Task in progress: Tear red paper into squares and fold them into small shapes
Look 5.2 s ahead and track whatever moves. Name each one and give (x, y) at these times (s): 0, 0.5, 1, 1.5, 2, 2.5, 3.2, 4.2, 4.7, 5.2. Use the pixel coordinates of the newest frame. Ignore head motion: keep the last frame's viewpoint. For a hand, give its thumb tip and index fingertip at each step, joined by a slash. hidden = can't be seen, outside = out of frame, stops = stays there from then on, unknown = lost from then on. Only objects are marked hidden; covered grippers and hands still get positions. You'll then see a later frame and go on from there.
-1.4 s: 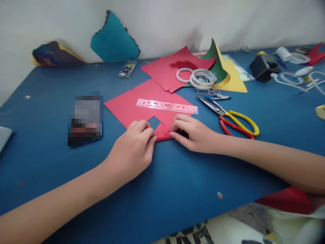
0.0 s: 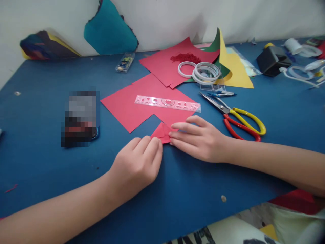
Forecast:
left hand: (158, 149)/(161, 144) (158, 146)/(160, 143) (156, 136)/(156, 140) (154, 138)/(153, 143) (155, 135)/(152, 142) (154, 136)/(153, 142) (158, 147)/(160, 144) (156, 138)/(154, 146) (157, 139)/(150, 148) (157, 139)/(154, 146)
right hand: (177, 144)/(173, 143) (180, 145)/(172, 147) (171, 137)/(179, 138) (171, 137)/(178, 137) (171, 135)/(177, 137) (172, 135)/(177, 135) (175, 142)/(171, 140) (172, 137)/(175, 138) (171, 136)/(176, 136) (171, 135)/(173, 134)

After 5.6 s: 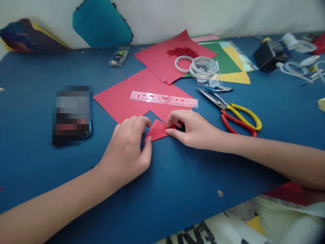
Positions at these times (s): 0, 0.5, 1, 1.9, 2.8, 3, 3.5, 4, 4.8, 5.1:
left hand: (149, 137)/(153, 130) (157, 155)/(164, 141) (151, 161)/(161, 140) (147, 142)/(146, 140) (145, 135)/(149, 140) (145, 135)/(147, 141) (145, 140)/(151, 140) (160, 160)/(163, 141) (153, 143)/(159, 141) (153, 142)/(159, 139)
right hand: (168, 131)/(170, 130) (167, 132)/(173, 132) (167, 131)/(174, 133) (169, 136)/(165, 133) stops

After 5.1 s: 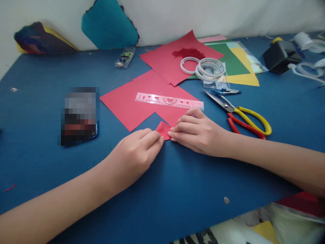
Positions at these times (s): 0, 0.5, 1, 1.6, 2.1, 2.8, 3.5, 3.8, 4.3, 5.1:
small folded red paper: (164, 132) (164, 132) (164, 132) (165, 133) (165, 135) (166, 138) (164, 139) (166, 139) (170, 138) (172, 141)
left hand: (159, 145)/(164, 142) (159, 162)/(163, 149) (158, 159)/(162, 148) (144, 164)/(146, 162) (159, 145)/(160, 143) (161, 147)/(162, 145) (154, 131)/(164, 137) (167, 138)/(173, 144) (165, 137)/(177, 132) (168, 144)/(177, 142)
right hand: (174, 139)/(171, 136) (175, 149)/(173, 137) (173, 153)/(171, 141) (179, 144)/(189, 145) (177, 142)/(174, 139) (176, 150)/(173, 142) (186, 143)/(178, 141) (179, 143)/(173, 133) (184, 141)/(184, 144) (182, 142)/(179, 140)

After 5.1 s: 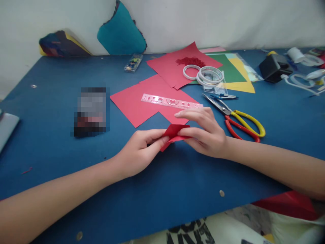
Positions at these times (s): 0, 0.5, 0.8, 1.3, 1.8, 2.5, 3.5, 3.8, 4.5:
small folded red paper: (174, 135) (174, 129) (173, 127) (173, 136) (173, 136) (174, 141) (171, 140) (175, 140) (176, 137)
left hand: (170, 137)/(178, 137) (170, 138)/(179, 138) (169, 132)/(179, 133) (157, 141)/(169, 135) (159, 142)/(171, 133) (158, 144)/(172, 137) (176, 162)/(172, 144) (170, 161)/(172, 145) (175, 142)/(173, 132)
right hand: (182, 137)/(180, 135) (179, 133)/(174, 125) (178, 131)/(178, 132) (190, 133)/(175, 131) (186, 131)/(178, 128) (183, 149)/(175, 134) (179, 158)/(172, 139) (177, 155)/(178, 135) (189, 134)/(180, 122)

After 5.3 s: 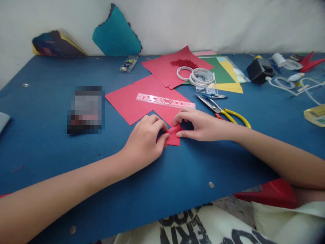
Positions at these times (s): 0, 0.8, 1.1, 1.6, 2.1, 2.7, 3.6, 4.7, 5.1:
small folded red paper: (172, 136) (163, 142) (162, 139) (163, 143) (168, 143) (165, 135) (162, 142) stops
left hand: (166, 133)/(166, 133) (170, 144)/(167, 146) (171, 141)/(163, 144) (173, 143)/(160, 145) (177, 135)/(171, 146) (169, 116)/(161, 133) (159, 152)/(164, 148) (143, 142)/(165, 143) (147, 140)/(165, 138)
right hand: (178, 135)/(176, 127) (179, 138)/(175, 140) (172, 138)/(173, 124) (171, 138)/(178, 138) (170, 126)/(178, 135) (179, 127)/(171, 121) (166, 155)/(165, 154) (174, 159)/(170, 153) (172, 158)/(162, 150)

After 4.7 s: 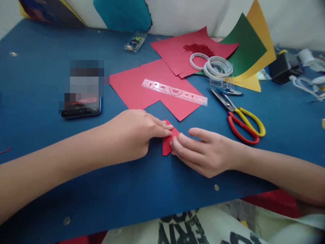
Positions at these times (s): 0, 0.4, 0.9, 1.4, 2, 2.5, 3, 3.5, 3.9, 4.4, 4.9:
small folded red paper: (169, 138) (168, 136) (178, 132) (172, 132) (175, 129) (175, 127) (175, 125) (175, 122) (174, 124) (178, 132) (183, 125)
left hand: (147, 135)/(171, 138) (151, 133)/(171, 132) (165, 108)/(164, 122) (179, 124)/(181, 130) (178, 133)/(189, 128) (177, 122)/(185, 127) (176, 117)/(181, 123) (175, 113)/(178, 125) (178, 118)/(179, 128) (162, 118)/(169, 99) (183, 131)/(186, 136)
right hand: (181, 157)/(175, 150) (179, 156)/(168, 146) (190, 152)/(180, 142) (180, 143)/(175, 139) (180, 127)/(179, 126) (177, 123)/(181, 133) (186, 124)/(181, 131) (183, 125)/(179, 120) (185, 130)/(179, 129) (191, 145)/(185, 145) (185, 126)/(186, 119)

